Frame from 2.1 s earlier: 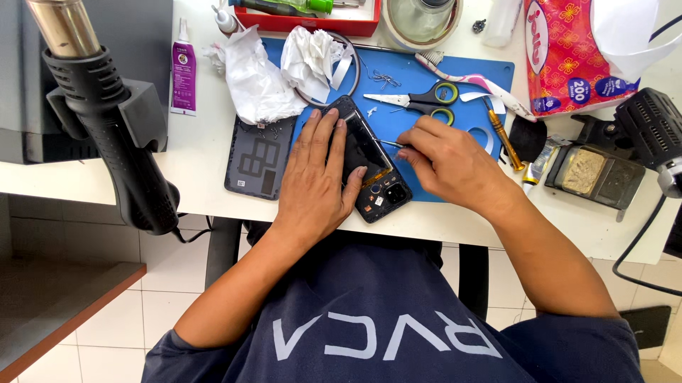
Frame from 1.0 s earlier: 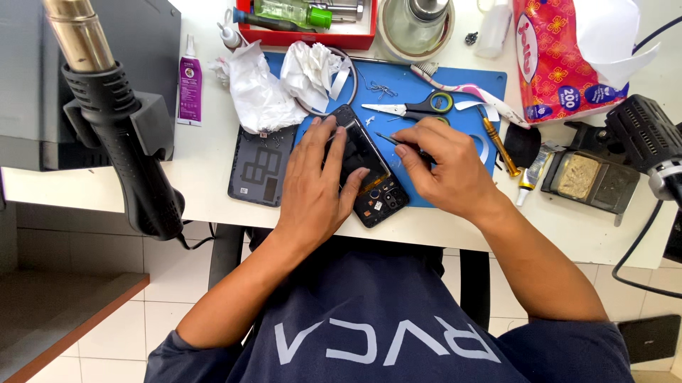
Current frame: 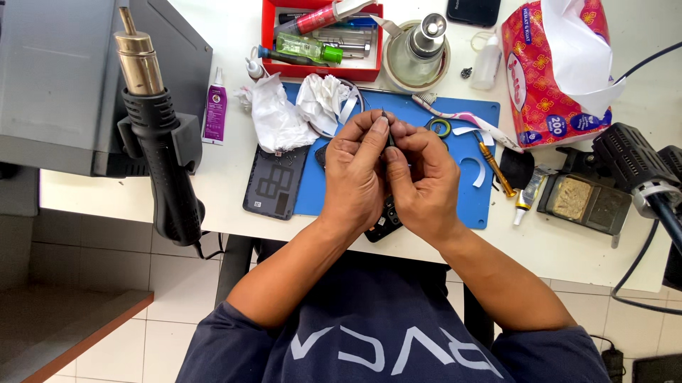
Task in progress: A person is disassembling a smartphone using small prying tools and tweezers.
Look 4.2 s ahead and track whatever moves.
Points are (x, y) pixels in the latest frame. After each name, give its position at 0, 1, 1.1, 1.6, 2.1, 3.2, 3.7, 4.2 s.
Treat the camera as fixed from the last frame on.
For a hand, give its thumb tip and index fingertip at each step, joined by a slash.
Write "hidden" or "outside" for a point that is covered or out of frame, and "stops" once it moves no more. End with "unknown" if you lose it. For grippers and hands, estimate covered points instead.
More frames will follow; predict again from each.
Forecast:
black opened smartphone: (375, 207) (375, 207) (375, 207) (375, 207) (385, 170) (372, 169) (368, 170) (368, 173)
black-handled metal tweezers: (389, 138) (390, 160) (415, 160) (429, 159) (411, 175) stops
left hand: (383, 122)/(390, 119) (369, 99)/(377, 105) (359, 101)/(367, 120) (371, 117)/(367, 113) (368, 175)/(363, 154) stops
right hand: (394, 148)/(396, 148) (392, 171)/(390, 165) (416, 165)/(416, 158) (425, 153)/(426, 148) (406, 174)/(404, 166) (403, 178)/(405, 173) (400, 177)/(401, 170) (396, 173)/(399, 170)

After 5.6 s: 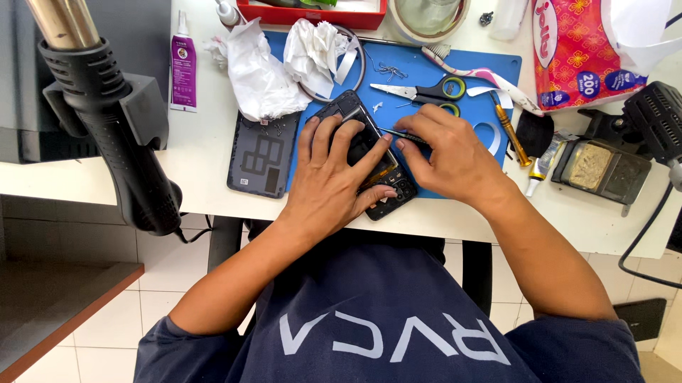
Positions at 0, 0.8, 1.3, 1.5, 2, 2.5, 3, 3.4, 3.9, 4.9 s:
black-handled metal tweezers: (411, 137) (406, 134) (412, 138) (404, 134) (414, 137) (409, 126) (410, 141) (414, 174) (475, 131) (409, 143)
left hand: (394, 190)/(387, 138) (394, 190)/(384, 136) (392, 189)/(383, 136) (391, 189)/(383, 136) (391, 189)/(383, 137) (388, 185)/(381, 136) (387, 142)/(396, 132) (374, 179)/(380, 177) (378, 119)/(377, 124) (370, 163)/(368, 137)
right hand: (401, 138)/(395, 130) (404, 131)/(397, 133) (401, 140)/(396, 133) (401, 135)/(397, 133) (401, 142)/(399, 128) (403, 128)/(399, 122) (411, 141)/(410, 134) (423, 167)/(419, 171) (467, 133)/(478, 122) (405, 145)/(404, 135)

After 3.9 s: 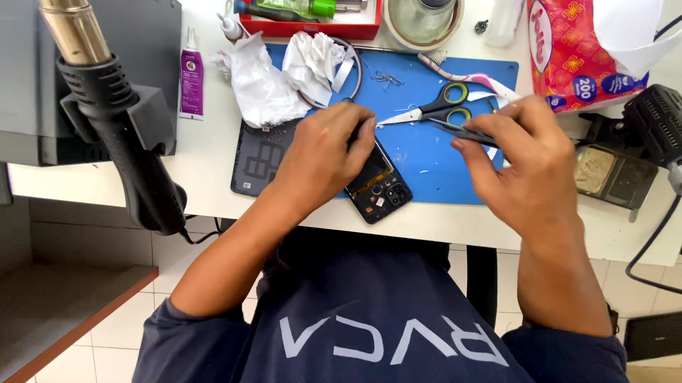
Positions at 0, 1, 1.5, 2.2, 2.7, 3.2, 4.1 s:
black opened smartphone: (367, 166) (363, 157) (361, 157) (359, 158) stops
black-handled metal tweezers: (467, 133) (405, 146) (400, 141) (388, 134) (394, 132) (389, 129) (379, 131)
left hand: (371, 123)/(370, 127) (366, 166)/(364, 140) (366, 167)/(365, 140) (364, 168)/(366, 140) (365, 167)/(362, 135) (376, 172)/(378, 137) (375, 172)/(375, 140)
right hand: (459, 135)/(470, 124) (401, 147)/(400, 138) (397, 147)/(400, 136) (389, 139)/(390, 132) (391, 133)/(386, 126) (392, 128)/(384, 131) (383, 131)/(380, 126)

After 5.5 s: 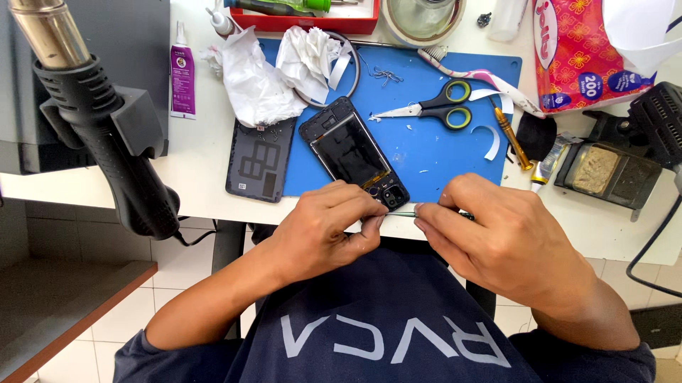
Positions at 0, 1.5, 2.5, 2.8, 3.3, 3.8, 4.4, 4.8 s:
black-handled metal tweezers: (424, 215) (394, 130) (371, 123) (381, 113) (386, 128) (382, 128) (374, 118) (389, 124)
left hand: (375, 214)/(382, 216) (364, 157)/(354, 127) (364, 159)/(355, 129) (364, 159)/(353, 129) (361, 156)/(348, 128) (361, 157)/(349, 129) (360, 157)/(348, 130) (357, 140)/(346, 109)
right hand: (422, 217)/(427, 212) (386, 132)/(382, 119) (372, 126)/(370, 112) (382, 118)/(380, 105) (384, 133)/(381, 120) (380, 133)/(378, 121) (379, 125)/(377, 113) (388, 128)/(387, 115)

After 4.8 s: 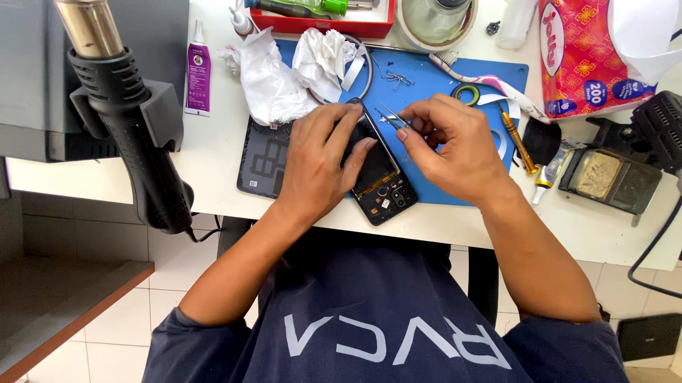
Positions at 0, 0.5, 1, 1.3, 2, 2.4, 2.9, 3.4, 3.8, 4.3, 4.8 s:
black opened smartphone: (370, 163) (375, 163) (381, 162) (377, 161) (376, 162) (376, 163) (376, 164) (366, 163) (375, 154) (386, 157) (375, 164)
black-handled metal tweezers: (403, 123) (453, 130) (415, 152) (413, 150) (400, 147) (408, 165) (419, 157) (389, 123) (421, 123) (483, 133) (453, 153)
left hand: (371, 139)/(361, 108) (369, 86)/(363, 101) (371, 156)/(364, 132) (368, 162)/(360, 138) (368, 161)/(359, 138) (367, 162)/(360, 139) (367, 162)/(360, 139) (351, 165)/(335, 137) (391, 168)/(345, 108) (379, 189)/(404, 123) (370, 196)/(391, 140)
right hand: (402, 128)/(401, 114) (442, 129)/(444, 122) (409, 153)/(405, 142) (408, 153)/(406, 142) (402, 152)/(397, 142) (412, 173)/(409, 164) (423, 163)/(419, 155) (365, 138)/(375, 100) (394, 131)/(394, 123) (478, 142)/(466, 123) (450, 156)/(449, 148)

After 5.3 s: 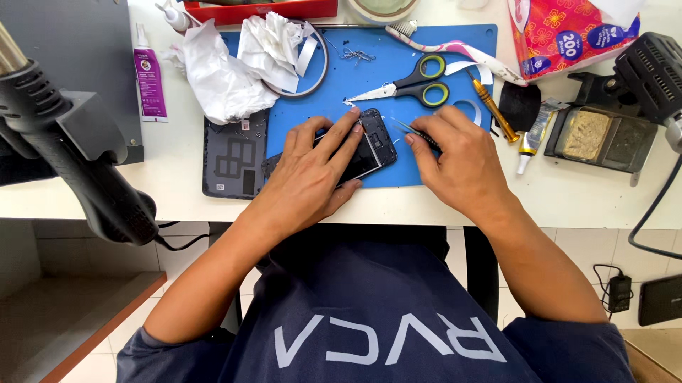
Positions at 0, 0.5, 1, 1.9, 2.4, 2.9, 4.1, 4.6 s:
black-handled metal tweezers: (419, 134) (401, 107) (426, 147) (412, 142) (409, 133) (403, 121) (404, 123) (412, 124)
left hand: (357, 184)/(359, 129) (362, 182)/(368, 129) (359, 173)/(369, 121) (360, 173)/(374, 128) stops
right hand: (412, 135)/(412, 130) (390, 101)/(388, 95) (418, 144)/(417, 139) (405, 139)/(407, 135) (402, 130)/(402, 128) (398, 123)/(397, 118) (409, 125)/(404, 123) (406, 128)/(404, 113)

